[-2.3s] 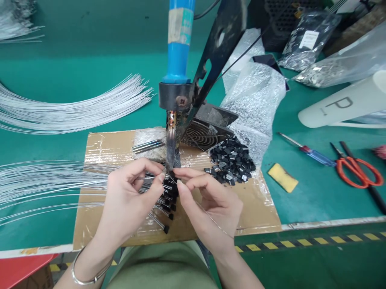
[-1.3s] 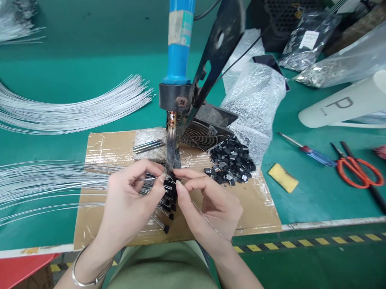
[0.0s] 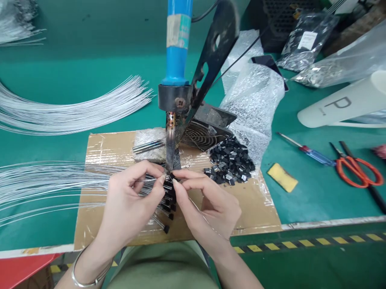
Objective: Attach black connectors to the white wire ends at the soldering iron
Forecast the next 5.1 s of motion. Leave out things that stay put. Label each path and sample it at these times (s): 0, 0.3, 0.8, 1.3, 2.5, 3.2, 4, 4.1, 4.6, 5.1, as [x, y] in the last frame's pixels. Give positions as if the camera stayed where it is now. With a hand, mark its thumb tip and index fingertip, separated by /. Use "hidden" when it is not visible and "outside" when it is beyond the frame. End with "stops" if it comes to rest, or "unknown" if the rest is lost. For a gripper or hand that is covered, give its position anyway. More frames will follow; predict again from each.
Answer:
thin solder wire: [201, 214] [202, 215] [261, 185] [245, 186] [230, 197] [198, 217] [202, 216] [202, 216] [216, 204] [202, 208]
small black connector: [169, 177] [169, 177] [163, 181] hidden hidden hidden hidden hidden hidden hidden
small bunch of white wires: hidden hidden hidden hidden [27, 150] [71, 177] [72, 181] [75, 190] [93, 193] [94, 191]
left hand: [162, 178]/[165, 184] [161, 179]/[163, 184] [156, 181]/[156, 185] [151, 192]/[161, 190] [73, 92]/[73, 99] [129, 204]/[123, 216] [148, 210]/[151, 197] [162, 215]/[169, 207] [168, 199]/[165, 207] [167, 197]/[165, 203]
right hand: [177, 185]/[176, 192] [179, 186]/[178, 195] [289, 181]/[246, 172] [270, 181]/[228, 178] [235, 186]/[209, 194] [174, 223]/[176, 230] [175, 208]/[178, 220] [175, 208]/[177, 220] [195, 186]/[186, 194] [178, 199]/[172, 197]

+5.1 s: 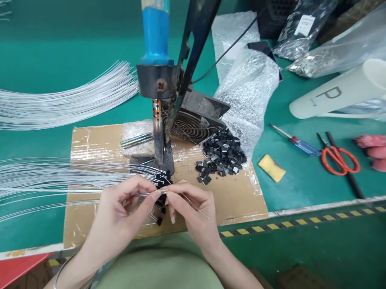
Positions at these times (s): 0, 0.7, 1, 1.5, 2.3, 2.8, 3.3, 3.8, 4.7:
small bunch of white wires: [75, 191] [75, 192] [74, 193] [73, 193] [73, 196] [72, 198] [72, 199] stops
right hand: [168, 194]/[162, 193] [167, 196]/[164, 196] [168, 195]/[167, 200] [169, 192]/[165, 196] [170, 191]/[165, 193] [171, 189]/[165, 195] [170, 189]/[164, 194] [181, 186]/[165, 186] [167, 193]/[164, 193]

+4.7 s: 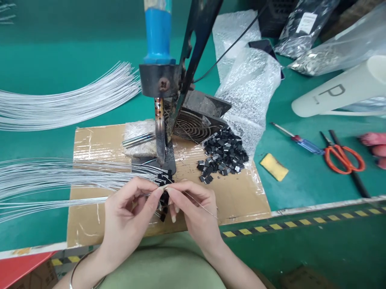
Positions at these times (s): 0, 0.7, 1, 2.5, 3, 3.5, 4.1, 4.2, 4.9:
thin solder wire: [199, 205] [200, 204] [199, 206] [235, 216] [238, 207] [218, 215] [224, 211] [223, 209] [208, 207]
small bunch of white wires: [75, 201] [76, 199] [76, 201] [83, 200] [79, 198] [78, 195] [78, 194] [78, 194] [81, 193]
small black connector: hidden hidden hidden [205, 178] [204, 174] [188, 178] [189, 182] [186, 183] [169, 189]
left hand: [159, 191]/[161, 197] [157, 192]/[159, 197] [157, 190]/[157, 196] [158, 187]/[157, 190] [158, 190]/[157, 193] [159, 191]/[158, 194] [158, 189]/[157, 194] [159, 190]/[158, 194] [161, 193]/[163, 199]
right hand: [169, 192]/[166, 192] [171, 191]/[167, 193] [172, 190]/[168, 191] [202, 180]/[203, 178] [206, 176]/[206, 180] [191, 179]/[188, 181] [191, 183]/[191, 185] [186, 185]/[188, 187] [171, 188]/[171, 189]

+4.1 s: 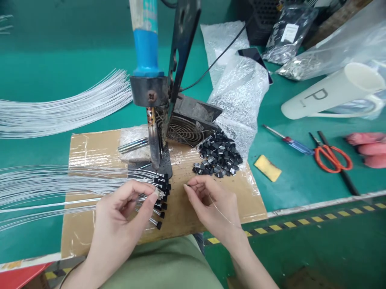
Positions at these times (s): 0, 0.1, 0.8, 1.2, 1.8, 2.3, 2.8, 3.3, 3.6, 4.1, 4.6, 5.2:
thin solder wire: [221, 214] [219, 212] [204, 211] [203, 210] [209, 215] [198, 209] [194, 199] stops
small bunch of white wires: [72, 202] [73, 202] [75, 201] [75, 200] [74, 195] [70, 190] [66, 187] [65, 186] [65, 187] [62, 187] stops
small black connector: [186, 185] [182, 187] [165, 193] [165, 193] [163, 186] [160, 176] [158, 173] stops
left hand: [154, 194]/[153, 199] [155, 194]/[154, 199] [158, 198]/[159, 204] [158, 196]/[159, 202] [159, 189]/[159, 196] [156, 180]/[155, 186] [151, 175]/[150, 180] stops
right hand: [188, 187]/[187, 189] [182, 189]/[185, 191] [167, 192]/[167, 194] [167, 192]/[168, 195] [190, 189]/[179, 171] [177, 187]/[182, 199] [173, 181]/[180, 194] [172, 183]/[181, 196] [172, 183]/[180, 195] stops

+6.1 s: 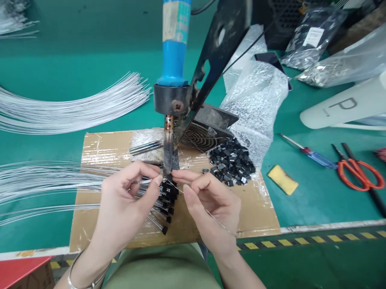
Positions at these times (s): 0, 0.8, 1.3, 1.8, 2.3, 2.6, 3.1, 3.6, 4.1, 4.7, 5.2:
thin solder wire: [204, 210] [204, 212] [205, 212] [204, 213] [201, 216] [201, 216] [201, 216] [201, 216] [200, 216] [200, 217] [254, 208]
left hand: [161, 178]/[160, 184] [161, 178]/[161, 184] [160, 179]/[160, 186] [160, 180]/[160, 185] [161, 180]/[161, 185] [162, 179]/[162, 184] [162, 180]/[162, 185] [160, 180]/[160, 186] [161, 180]/[162, 186] [161, 180]/[161, 186] [152, 188]/[157, 184]
right hand: [182, 187]/[188, 201] [182, 187]/[187, 201] [181, 187]/[186, 200] [180, 189]/[185, 201] [179, 192]/[183, 203] [179, 192]/[183, 204] [179, 191]/[183, 202] [179, 190]/[183, 201] [180, 190]/[183, 202] [179, 190]/[181, 201] [233, 178]/[229, 182]

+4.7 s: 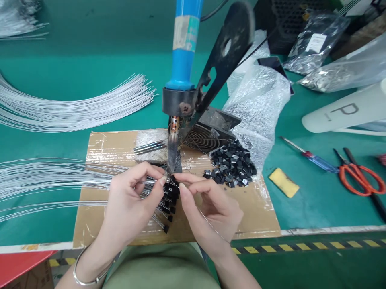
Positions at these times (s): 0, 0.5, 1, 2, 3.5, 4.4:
thin solder wire: [202, 215] [255, 209] [250, 193] [242, 214] [207, 218] [210, 218]
small bunch of white wires: hidden hidden hidden [61, 177] [90, 195] [93, 197]
left hand: [164, 179]/[164, 185] [155, 186]/[160, 183] [109, 118]/[110, 113] [116, 232]/[105, 244] [168, 213]/[174, 217] [166, 200]/[165, 204]
right hand: [182, 188]/[184, 200] [235, 178]/[231, 183] [269, 184]/[231, 184] [236, 199]/[214, 211] [184, 210]/[184, 224] [180, 201]/[172, 200]

